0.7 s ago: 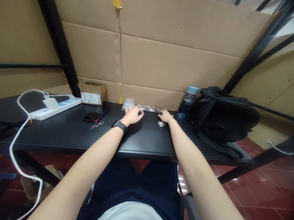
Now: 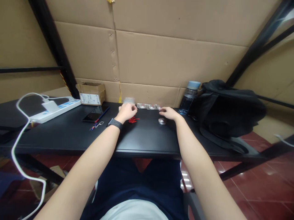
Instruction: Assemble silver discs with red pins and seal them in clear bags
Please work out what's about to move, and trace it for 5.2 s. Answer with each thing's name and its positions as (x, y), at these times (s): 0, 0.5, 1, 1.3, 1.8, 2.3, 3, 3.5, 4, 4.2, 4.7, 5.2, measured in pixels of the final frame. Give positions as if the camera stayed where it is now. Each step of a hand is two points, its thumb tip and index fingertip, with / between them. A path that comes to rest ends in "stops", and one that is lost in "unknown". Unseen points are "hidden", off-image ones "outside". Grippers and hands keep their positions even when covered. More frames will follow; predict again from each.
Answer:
silver disc: (162, 120) (161, 121) (161, 120) (161, 121) (161, 120) (161, 121) (157, 114) (153, 113) (153, 114) (152, 113) (150, 110) (149, 110)
red pin: hidden hidden (139, 120) (141, 120) (145, 122) (147, 119) (148, 117) (147, 114) (146, 112) (147, 112) stops
left hand: (136, 111)/(137, 111) (138, 119)/(137, 119) (138, 119)/(138, 121) (140, 120)/(139, 121) (145, 121)/(143, 123) (146, 118)/(145, 120) (146, 116)/(146, 118) (146, 113)/(146, 114) (146, 114)/(146, 114) (147, 114)/(147, 112) (146, 111)/(147, 111) (148, 111)/(148, 112)
right hand: (159, 114)/(159, 111) (163, 125)/(158, 117) (163, 123)/(159, 116) (163, 125)/(158, 117) (164, 124)/(158, 118) (164, 124)/(158, 118) (158, 119)/(154, 111) (154, 119)/(151, 111) (153, 119)/(150, 111) (152, 118)/(150, 110) (150, 116)/(150, 107) (149, 117)/(150, 106)

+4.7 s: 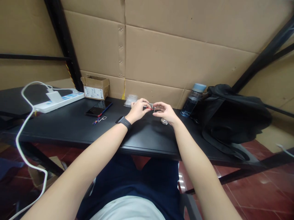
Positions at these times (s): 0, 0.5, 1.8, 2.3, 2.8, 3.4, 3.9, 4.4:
silver disc: (154, 109) (153, 109) (154, 111) (152, 119) stops
red pin: (152, 109) (152, 110) (153, 112) (154, 117) stops
left hand: (150, 109)/(151, 109) (151, 110)/(152, 110) (153, 112)/(152, 110) (145, 111)/(145, 110) (136, 110)/(136, 111) (137, 112)/(137, 111) (138, 110)/(138, 111) (141, 111)/(140, 110)
right hand: (154, 115)/(154, 106) (153, 115)/(154, 105) (154, 113)/(153, 114) (155, 116)/(155, 118) (157, 116)/(156, 118) (167, 126)/(163, 118) (167, 125)/(162, 119) (166, 122)/(163, 117)

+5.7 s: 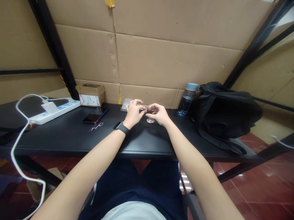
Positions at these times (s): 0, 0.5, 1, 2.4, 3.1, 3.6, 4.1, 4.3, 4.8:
silver disc: (147, 110) (147, 109) (148, 110) (148, 110) (149, 112) (149, 113) (148, 115) (146, 118) (145, 117)
red pin: (145, 110) (146, 109) hidden hidden (149, 113) (150, 116) (149, 118) (148, 118) (144, 115)
left hand: (145, 110)/(145, 111) (146, 110)/(146, 111) (147, 111)/(148, 111) (148, 112)/(148, 113) (149, 118)/(150, 110) (148, 120)/(148, 114) (148, 119)/(148, 119) (147, 119)/(146, 119) (143, 115)/(143, 116)
right hand: (146, 115)/(148, 110) (147, 114)/(150, 110) (149, 115)/(151, 110) (149, 113)/(150, 113) (150, 114)/(151, 114) (151, 114)/(151, 115) (149, 117)/(149, 117) (150, 118)/(150, 117) (151, 119)/(150, 120)

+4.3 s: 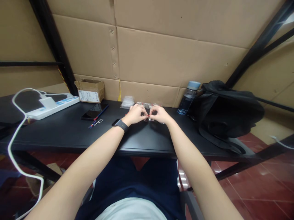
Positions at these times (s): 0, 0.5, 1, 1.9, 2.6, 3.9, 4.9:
silver disc: (151, 119) (149, 118) (148, 109) (147, 112) (148, 112) (156, 112) (151, 118)
silver disc: (147, 116) (146, 115) (146, 109) (146, 110) (148, 112) (156, 112) (151, 118)
red pin: hidden (151, 117) (148, 109) hidden hidden hidden hidden
red pin: (148, 116) (145, 113) (145, 109) hidden hidden hidden hidden
clear plastic bag: (128, 101) (128, 101) (128, 101) (128, 101) (127, 101) (151, 114) (146, 114)
left hand: (147, 117)/(147, 117) (144, 113)/(144, 113) (146, 110)/(145, 110) (145, 111)/(145, 110) (123, 108)/(124, 105) (147, 123)/(154, 118) (147, 125)/(149, 124)
right hand: (151, 116)/(150, 115) (151, 117)/(151, 118) (149, 109)/(149, 109) (147, 113)/(146, 107) (148, 117)/(147, 108) (155, 114)/(154, 109) (150, 123)/(152, 120)

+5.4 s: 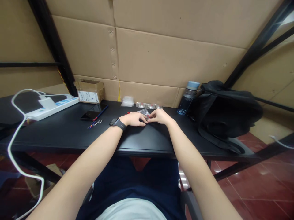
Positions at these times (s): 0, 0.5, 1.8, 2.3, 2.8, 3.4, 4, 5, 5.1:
right hand: (148, 122)/(149, 119) (150, 122)/(149, 119) (150, 119)/(150, 115) (147, 118)/(146, 111) (147, 118)/(146, 112) (146, 117)/(147, 111) (147, 115)/(152, 112) (150, 117)/(149, 109) (151, 116)/(148, 109)

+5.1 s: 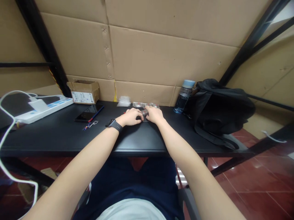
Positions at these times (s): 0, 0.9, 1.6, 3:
left hand: (140, 121)/(142, 121) (139, 111)/(138, 111) (137, 107)/(135, 98) (142, 118)/(142, 108)
right hand: (148, 115)/(145, 109) (149, 112)/(150, 112) (149, 109)/(151, 102) (150, 116)/(149, 111)

